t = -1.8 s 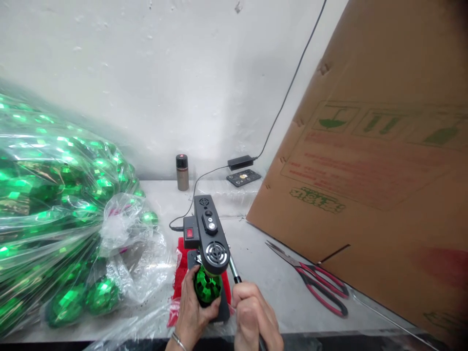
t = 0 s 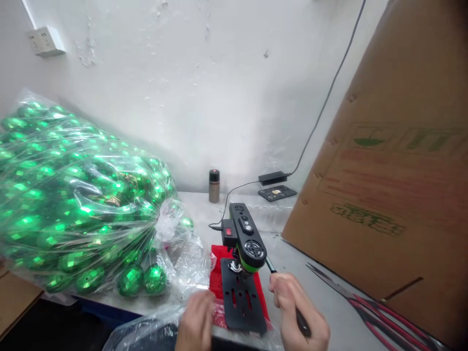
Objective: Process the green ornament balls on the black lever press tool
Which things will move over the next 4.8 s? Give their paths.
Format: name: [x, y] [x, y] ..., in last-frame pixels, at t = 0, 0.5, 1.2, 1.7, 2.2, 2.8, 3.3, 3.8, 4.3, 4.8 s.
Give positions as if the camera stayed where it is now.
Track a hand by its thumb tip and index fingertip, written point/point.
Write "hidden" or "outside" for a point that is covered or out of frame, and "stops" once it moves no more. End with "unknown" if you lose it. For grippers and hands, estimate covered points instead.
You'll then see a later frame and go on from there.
green faceted ornament ball: [186, 226] [193, 248] [207, 288] [209, 298] [206, 287] [231, 294] [239, 301] [242, 298] stops

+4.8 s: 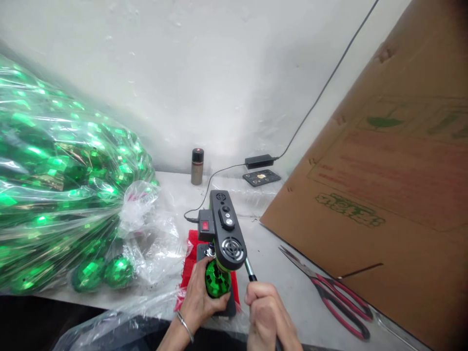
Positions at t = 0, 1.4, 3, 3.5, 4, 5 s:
green faceted ornament ball: hidden hidden hidden [163, 248] [191, 270] [213, 277]
black-handled press lever: hidden [254, 306] hidden [263, 305] [268, 306] [273, 303]

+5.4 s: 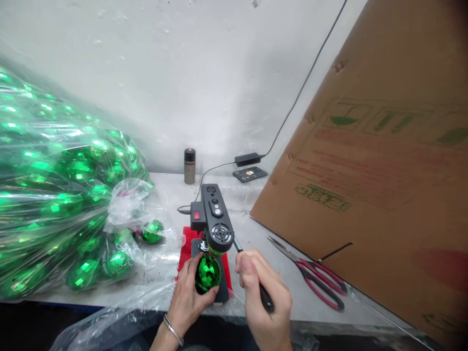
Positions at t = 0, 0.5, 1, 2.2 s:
left hand: [209, 284]/[202, 254] [217, 277]/[204, 250] stops
right hand: [244, 259]/[239, 281] [244, 260]/[242, 284] [245, 270]/[238, 292] [246, 278]/[235, 300]

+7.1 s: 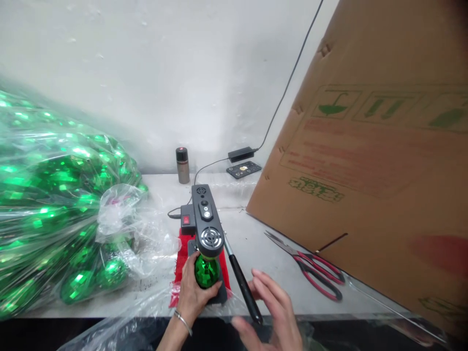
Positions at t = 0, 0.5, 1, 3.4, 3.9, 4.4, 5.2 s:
green faceted ornament ball: hidden hidden hidden hidden hidden [166, 261] [181, 266]
left hand: [215, 280]/[198, 254] [217, 282]/[200, 254] [216, 281]/[201, 254] [143, 217]/[143, 213] unknown
right hand: [244, 316]/[249, 283] [236, 285]/[225, 297] [240, 283]/[229, 308] unknown

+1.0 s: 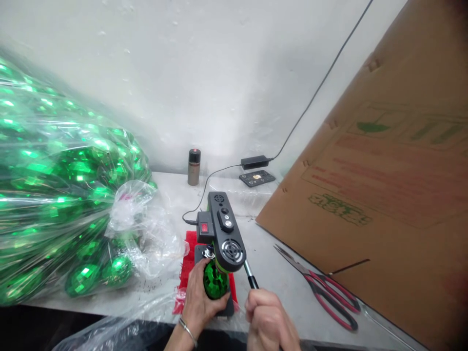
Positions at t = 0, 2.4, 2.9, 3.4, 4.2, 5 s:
green faceted ornament ball: hidden hidden hidden [172, 263] [187, 271] [213, 276]
black-handled press lever: [261, 308] hidden hidden hidden [268, 298] [267, 301]
left hand: [220, 290]/[207, 260] [152, 215]/[152, 210] unknown

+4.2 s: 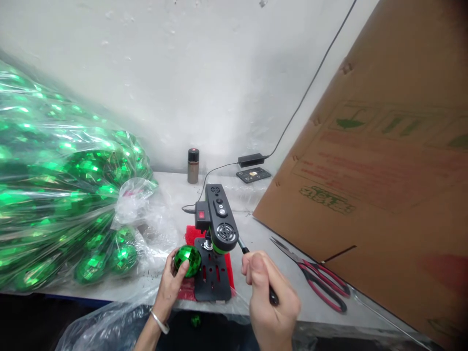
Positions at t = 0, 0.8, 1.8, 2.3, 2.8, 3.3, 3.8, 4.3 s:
green faceted ornament ball: [188, 261] [212, 266] [201, 256] [208, 262] [213, 268] stops
left hand: [186, 258]/[181, 249] [215, 276]/[204, 251] [200, 258]/[193, 244] [211, 273]/[200, 250] [217, 275]/[205, 251] [219, 280]/[208, 253] stops
right hand: [252, 259]/[246, 284] [254, 265]/[244, 285] [254, 259]/[245, 284] [252, 260]/[243, 281] [255, 259]/[245, 281] [256, 266]/[246, 289] [255, 279]/[243, 301] [255, 281]/[242, 304]

